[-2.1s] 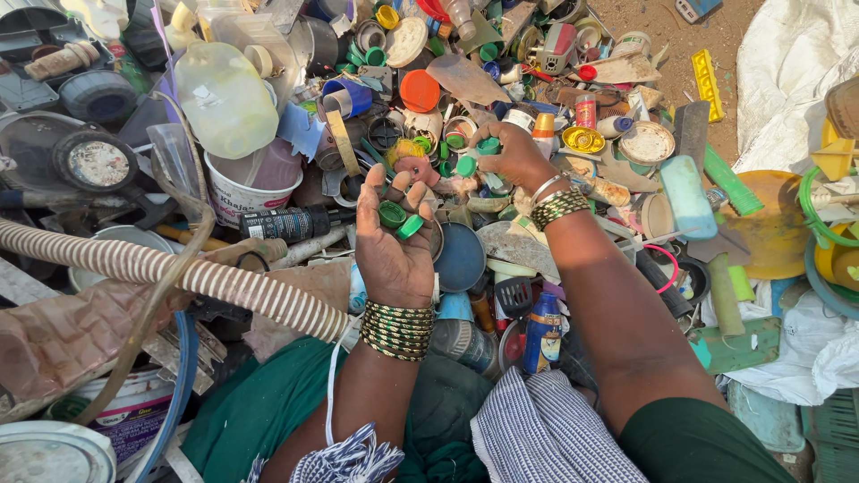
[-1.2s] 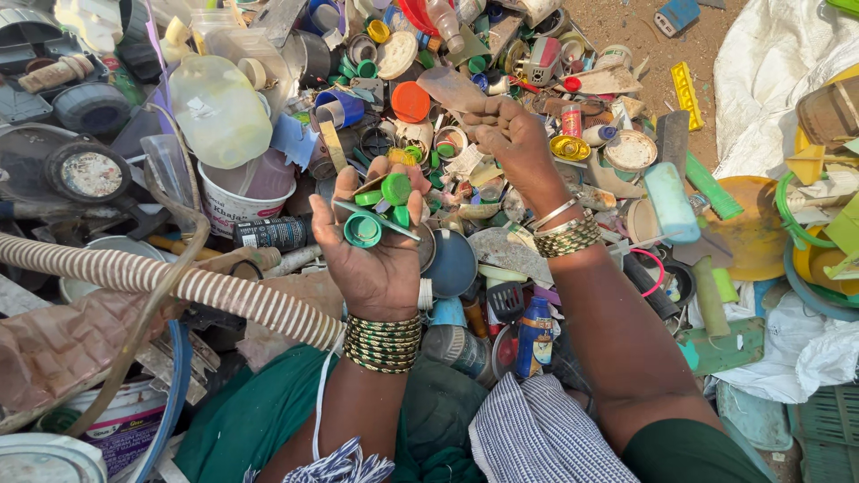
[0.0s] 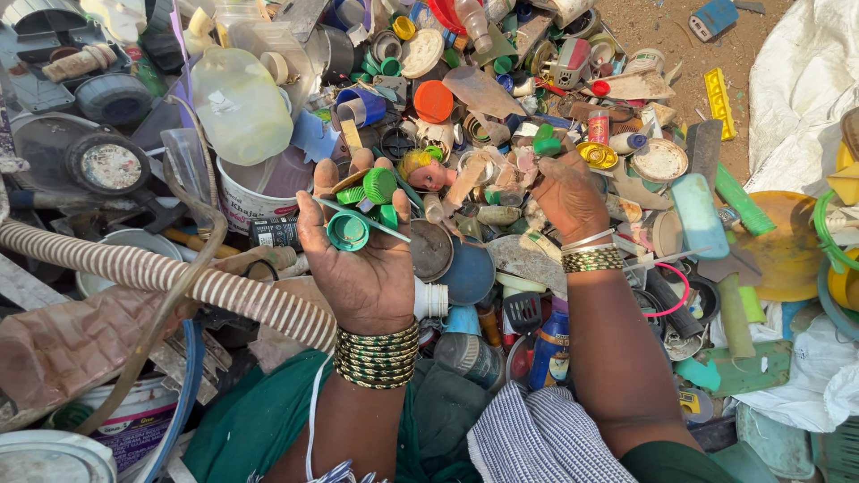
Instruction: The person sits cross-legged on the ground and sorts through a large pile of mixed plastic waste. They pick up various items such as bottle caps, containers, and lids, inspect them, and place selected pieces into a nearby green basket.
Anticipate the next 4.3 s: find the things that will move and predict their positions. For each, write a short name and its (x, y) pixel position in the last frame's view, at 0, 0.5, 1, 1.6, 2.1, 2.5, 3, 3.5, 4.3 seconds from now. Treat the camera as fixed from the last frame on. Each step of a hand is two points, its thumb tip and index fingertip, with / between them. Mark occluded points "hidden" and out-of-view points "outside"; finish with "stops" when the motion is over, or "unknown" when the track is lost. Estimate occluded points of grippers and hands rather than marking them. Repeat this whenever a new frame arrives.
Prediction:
handful of green bottle caps: (362, 208) (369, 208) (360, 214) (360, 215) (298, 223) (250, 205) (223, 217) (425, 202) (512, 222)
left hand: (296, 201)/(326, 160) (306, 205)/(335, 164) (291, 209)/(321, 166) (290, 212)/(320, 166) (218, 228)/(243, 178) (170, 227)/(182, 171) (151, 231)/(158, 180) (352, 191)/(377, 152) (538, 265)/(448, 176)
right hand: (543, 161)/(541, 135) (475, 143)/(472, 132) (450, 155)/(449, 146) (445, 170)/(442, 147) (453, 136)/(454, 126) (393, 199)/(394, 190) (384, 223)/(383, 219) (472, 160)/(434, 142) (565, 194)/(528, 176)

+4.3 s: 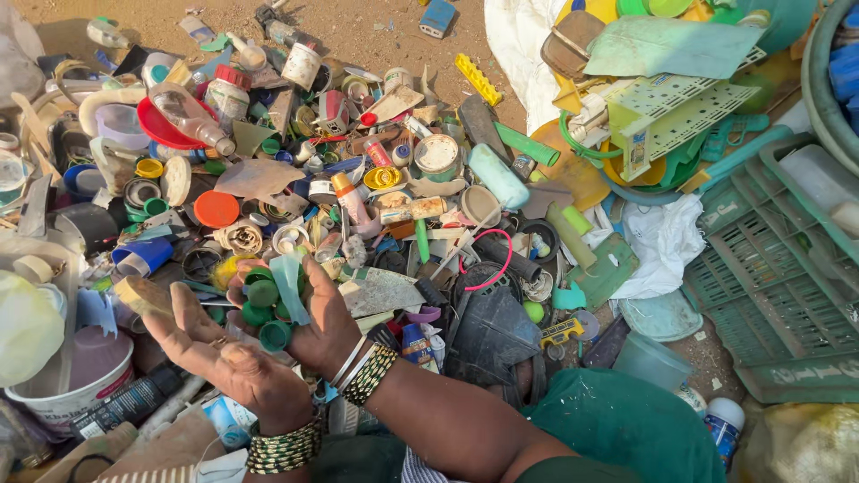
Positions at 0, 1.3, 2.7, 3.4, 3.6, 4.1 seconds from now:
dirty grey-white flat plastic piece: (380, 291) (380, 291) (380, 291) (387, 271) (444, 255) (434, 273)
left hand: (237, 350)/(153, 317) (227, 369)/(191, 345) (197, 368)/(218, 360) (196, 365)/(205, 345) (218, 367)/(218, 348) (293, 476)/(296, 447)

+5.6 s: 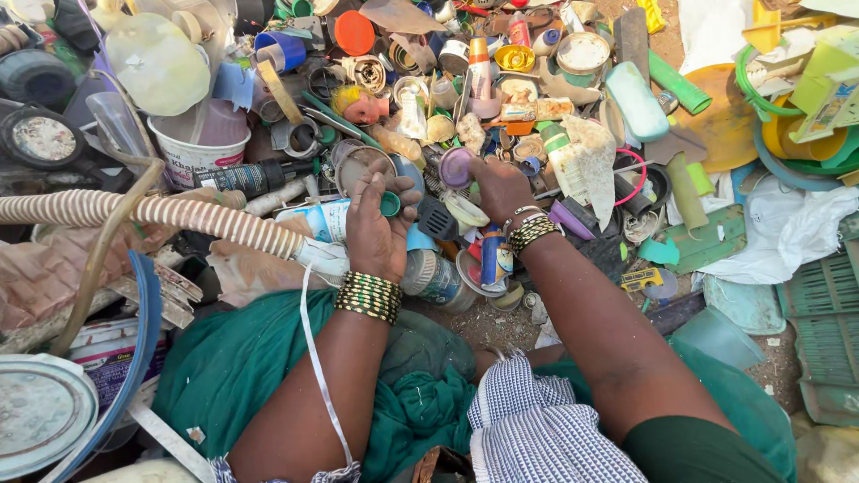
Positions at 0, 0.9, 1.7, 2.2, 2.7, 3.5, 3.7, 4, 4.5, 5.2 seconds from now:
handful of mixed-colour bottle caps: (389, 204) (424, 215) (402, 206) (407, 211) (412, 215) (412, 216) (422, 212) (409, 206) (412, 200) (394, 201)
round purple lid: (458, 168) (381, 235) hidden hidden hidden hidden hidden hidden hidden hidden
light green plastic spool: hidden (453, 171) (395, 169) (375, 180) (352, 193) stops
left hand: (375, 178)/(382, 164) (410, 178)/(438, 166) (380, 179)/(382, 161) (405, 185)/(387, 161) (387, 177)/(412, 166) (392, 176)/(412, 163) (387, 177)/(418, 167) (383, 175)/(410, 166) (379, 174)/(411, 163) (368, 174)/(390, 175)
right hand: (478, 192)/(473, 171) (465, 158)/(464, 141) (521, 127)/(519, 100) (494, 164)/(495, 157) (499, 164)/(506, 163) (498, 168)/(497, 141) (491, 154)/(482, 129) (502, 171)/(497, 171) (494, 151)/(488, 125) (504, 157)/(508, 153)

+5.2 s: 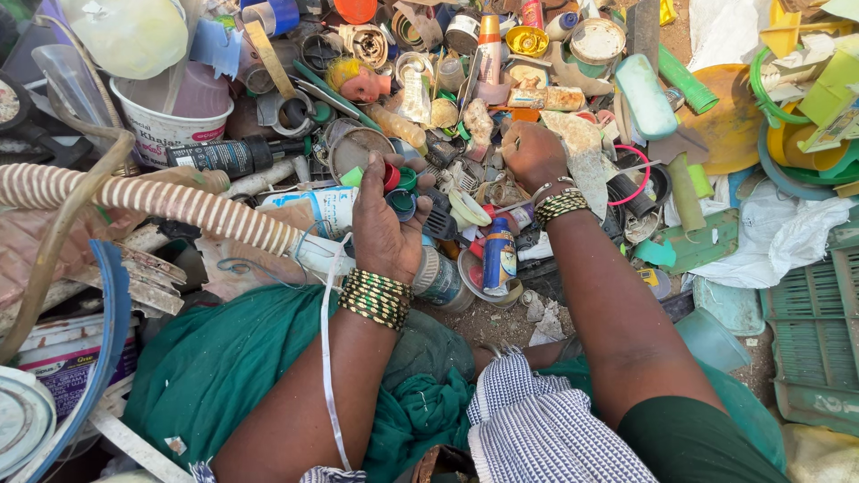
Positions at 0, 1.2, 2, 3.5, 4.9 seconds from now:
handful of mixed-colour bottle caps: (399, 190) (377, 175) (347, 182) (372, 195) (376, 191)
pink bottle with orange cap: (489, 51) (489, 51) (489, 51) (489, 51) (458, 34)
left hand: (372, 159)/(394, 162) (322, 154)/(366, 129) (297, 160)/(327, 137) (325, 166)/(353, 144) (332, 162)/(360, 138)
right hand: (506, 147)/(510, 144) (446, 113)/(444, 88) (498, 192)/(509, 185) (464, 125)/(474, 102) (455, 82)/(444, 77)

